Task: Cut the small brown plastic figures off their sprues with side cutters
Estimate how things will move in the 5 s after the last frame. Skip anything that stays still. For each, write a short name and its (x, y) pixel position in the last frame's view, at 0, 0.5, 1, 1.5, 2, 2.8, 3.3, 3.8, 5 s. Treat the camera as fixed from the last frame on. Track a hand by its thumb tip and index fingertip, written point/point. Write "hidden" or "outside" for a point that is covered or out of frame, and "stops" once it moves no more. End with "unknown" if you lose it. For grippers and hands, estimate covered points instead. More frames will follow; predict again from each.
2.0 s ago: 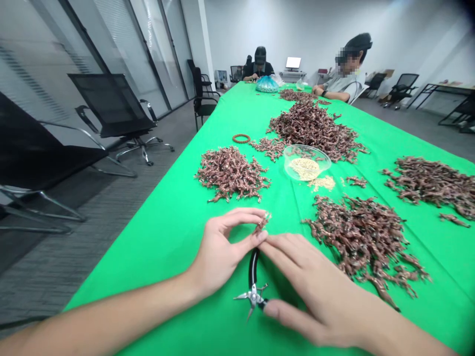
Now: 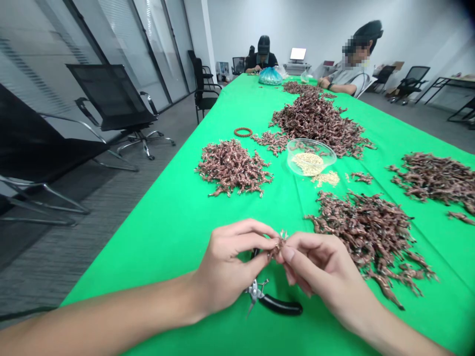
small brown plastic deer figure: (278, 249) (277, 249) (277, 250) (261, 223) (264, 224) (256, 186) hidden hidden hidden
small brown plastic deer figure: hidden hidden hidden hidden hidden (317, 222) (317, 222) (315, 217) (282, 238)
left hand: (275, 251)/(285, 253) (276, 251)/(286, 255) (276, 254)/(286, 256) (276, 235)/(265, 221) (272, 225)/(265, 218) (255, 186)/(250, 180) (299, 193)/(291, 185) (322, 234)/(310, 207) (290, 254)/(296, 236)
right hand: (279, 257)/(282, 268) (280, 256)/(285, 272) (281, 254)/(283, 271) (291, 247)/(285, 253) (288, 255)/(286, 262) (327, 223)/(327, 226) (341, 204)/(334, 208) (337, 204)/(329, 206) (292, 256)/(283, 245)

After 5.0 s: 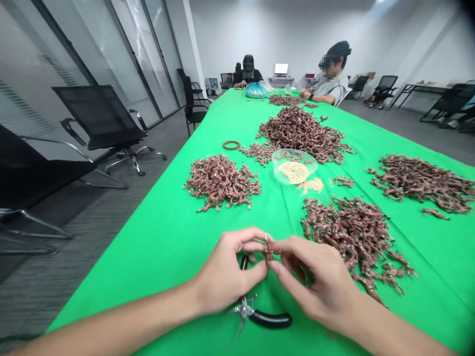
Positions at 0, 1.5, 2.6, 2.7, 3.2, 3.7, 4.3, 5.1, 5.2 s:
black-handled pliers: (249, 311) (249, 311) (250, 305) (249, 308) (286, 248) (287, 246) (287, 248) (284, 253) (284, 253)
small brown plastic deer figure: (268, 251) (272, 250) (237, 207) (236, 207) (250, 232) (256, 242) stops
left hand: (276, 266)/(282, 248) (278, 271)/(294, 250) (248, 216)/(251, 207) (247, 217)/(250, 207) (260, 249)/(265, 231) (265, 265)/(275, 246) stops
right hand: (278, 269)/(268, 258) (283, 260)/(278, 259) (247, 338)/(243, 275) (248, 339)/(246, 280) (286, 261)/(280, 245) (286, 257)/(284, 243) (286, 260)/(284, 250) (283, 263)/(283, 267) (282, 263)/(285, 270)

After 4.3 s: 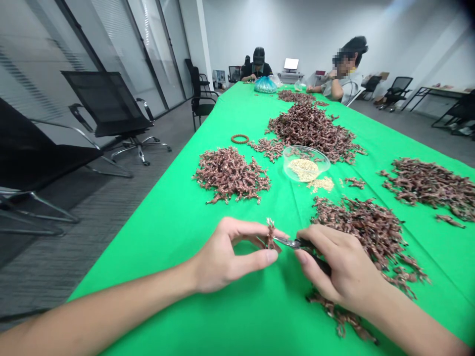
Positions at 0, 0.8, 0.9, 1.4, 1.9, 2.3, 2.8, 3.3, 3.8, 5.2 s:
left hand: (279, 258)/(290, 241) (279, 261)/(289, 241) (278, 261)/(289, 241) (282, 253)/(278, 238) (285, 261)/(275, 243) (289, 269)/(273, 241) (281, 246)/(280, 237) (285, 250)/(278, 239) (284, 246)/(277, 239) (286, 266)/(274, 236)
right hand: (299, 255)/(296, 245) (296, 258)/(294, 262) (295, 258)/(296, 265) (301, 251)/(300, 240) (292, 254)/(298, 238) (290, 255)/(296, 239) (292, 255)/(301, 238) (291, 255)/(300, 239) (302, 249)/(300, 237) (297, 253)/(302, 263)

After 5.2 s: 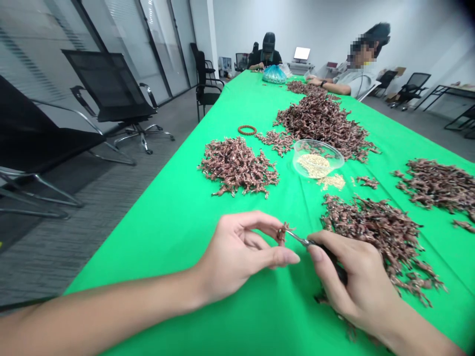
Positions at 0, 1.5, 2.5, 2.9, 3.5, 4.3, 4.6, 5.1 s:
black-handled pliers: (308, 244) (322, 251) (301, 246) (312, 242) (318, 250) (300, 246) (299, 246) (314, 245)
small brown plastic deer figure: (282, 235) (289, 245) (278, 233) (281, 232) (289, 249) (278, 238) (279, 235) (287, 244)
left hand: (300, 266)/(285, 233) (293, 251)/(303, 257) (294, 251)/(290, 225) (297, 247)/(295, 234) (295, 258)/(304, 256) (297, 262)/(293, 230) (279, 246)/(293, 223) (304, 264)/(301, 240)
right hand: (310, 253)/(315, 263) (316, 261)/(324, 237) (301, 250)/(310, 277) (307, 251)/(315, 231) (311, 257)/(320, 236) (299, 257)/(298, 259) (300, 255)/(307, 281) (311, 255)/(316, 236)

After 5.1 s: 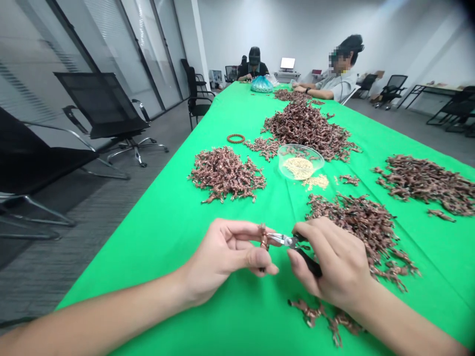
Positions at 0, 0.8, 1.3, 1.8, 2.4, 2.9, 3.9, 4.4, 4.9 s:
black-handled pliers: (292, 242) (298, 250) (296, 255) (292, 247) (295, 241) (295, 243) (281, 258) (285, 253) (288, 253)
small brown plastic deer figure: (264, 242) (266, 252) (267, 255) (261, 240) (255, 243) (253, 245) (245, 194) hidden hidden
left hand: (277, 259)/(278, 238) (275, 270)/(288, 254) (281, 284)/(285, 255) (276, 264)/(273, 233) (274, 253)/(278, 232) (273, 252)/(278, 233) (252, 195)/(252, 191) (253, 170)/(246, 147) (271, 192)/(272, 187)
right hand: (289, 252)/(293, 234) (294, 259)/(297, 236) (292, 262)/(294, 242) (291, 260)/(288, 241) (298, 254)/(292, 241) (297, 255)/(291, 241) (281, 268)/(282, 261) (287, 265)/(288, 257) (288, 267)/(291, 257)

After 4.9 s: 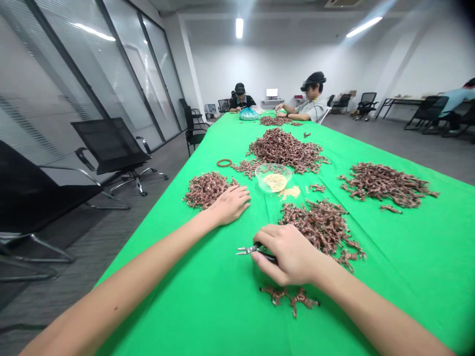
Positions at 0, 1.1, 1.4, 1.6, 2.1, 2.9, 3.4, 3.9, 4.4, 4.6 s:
black-handled pliers: (255, 249) (256, 249) (255, 250) (254, 250) (259, 244) (263, 229) stops
small brown plastic deer figure: hidden hidden hidden hidden (273, 198) (234, 234) stops
left hand: (251, 205)/(253, 201) (260, 198)/(253, 187) (268, 204)/(269, 198) (283, 213)/(289, 201) (280, 205)/(281, 205) (251, 239)/(250, 231) (248, 236)/(251, 233) (249, 244)/(251, 235) (246, 242)/(244, 236) (243, 240)/(239, 235)
right hand: (253, 258)/(260, 253) (254, 258)/(261, 251) (255, 259)/(259, 252) (255, 260)/(257, 251) (259, 253)/(260, 245) (266, 236)/(262, 230) stops

